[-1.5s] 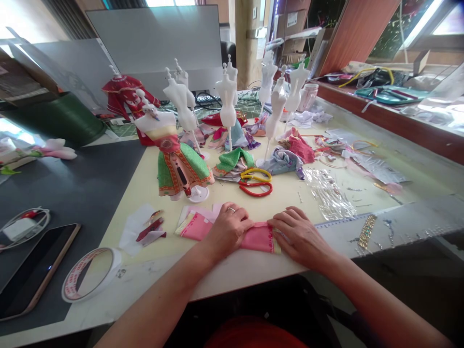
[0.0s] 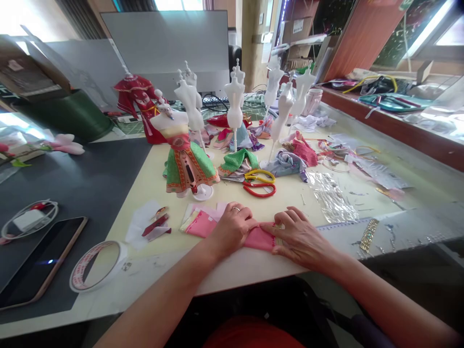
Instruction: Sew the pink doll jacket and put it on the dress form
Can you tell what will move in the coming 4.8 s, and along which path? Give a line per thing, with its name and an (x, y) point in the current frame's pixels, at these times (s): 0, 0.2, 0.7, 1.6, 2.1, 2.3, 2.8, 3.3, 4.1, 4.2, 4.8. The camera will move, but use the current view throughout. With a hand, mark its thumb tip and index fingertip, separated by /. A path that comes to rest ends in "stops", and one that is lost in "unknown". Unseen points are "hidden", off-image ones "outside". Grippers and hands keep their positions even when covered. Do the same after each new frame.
pink doll jacket: (248, 238) (245, 235) (231, 231) (234, 247) (231, 231) (230, 225) (227, 227) (227, 226) (229, 223) stops
left hand: (255, 224)/(259, 226) (248, 218)/(254, 212) (212, 241)/(218, 232) (235, 232)/(235, 231) (235, 210)/(237, 208) (233, 203)/(235, 200) (232, 204)/(234, 201) (230, 202)/(231, 206) (227, 202)/(230, 201) (228, 203)/(233, 203) (229, 205)/(235, 204)
right hand: (268, 251)/(263, 228) (270, 250)/(263, 224) (270, 247)/(265, 243) (275, 247)/(268, 250) (260, 212)/(251, 209) (246, 208)/(242, 210) (243, 206)/(238, 210) (240, 206)/(237, 209) stops

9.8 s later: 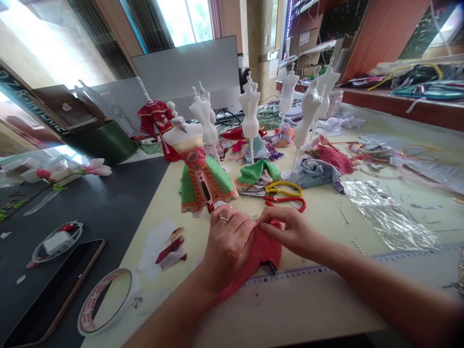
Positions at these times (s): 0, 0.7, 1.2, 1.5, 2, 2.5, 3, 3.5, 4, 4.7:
left hand: (251, 226)/(258, 225) (252, 225)/(256, 227) (253, 226)/(260, 225) (250, 228)/(259, 226) (253, 229)/(258, 230) (256, 228)/(260, 227) (254, 228)/(259, 230) (254, 227)/(260, 227) (254, 229)/(258, 232) (251, 229)/(253, 236)

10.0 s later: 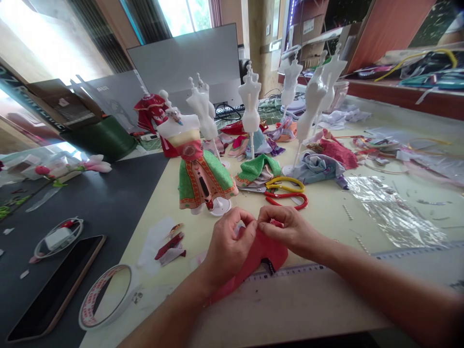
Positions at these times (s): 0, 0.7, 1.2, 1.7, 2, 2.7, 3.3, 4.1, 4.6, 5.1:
right hand: (261, 226)/(267, 233) (264, 225)/(262, 231) (263, 221)/(263, 228) (266, 217)/(266, 221) (262, 221)/(260, 226) (261, 220)/(263, 228) (266, 217)/(267, 223) (263, 221)/(259, 227) (265, 222)/(263, 231) (264, 224)/(263, 231)

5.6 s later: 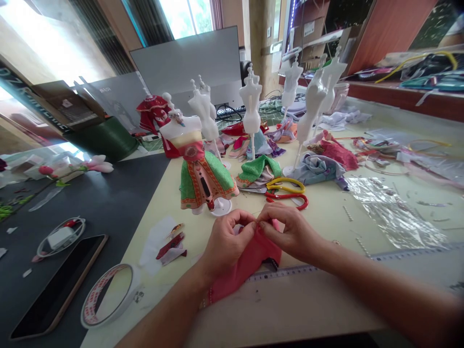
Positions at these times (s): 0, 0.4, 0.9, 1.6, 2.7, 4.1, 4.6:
left hand: (258, 222)/(258, 225) (258, 222)/(257, 224) (256, 220)/(255, 223) (259, 221)/(257, 224) (257, 218)/(256, 224) (252, 222)/(254, 227) (250, 215)/(249, 220)

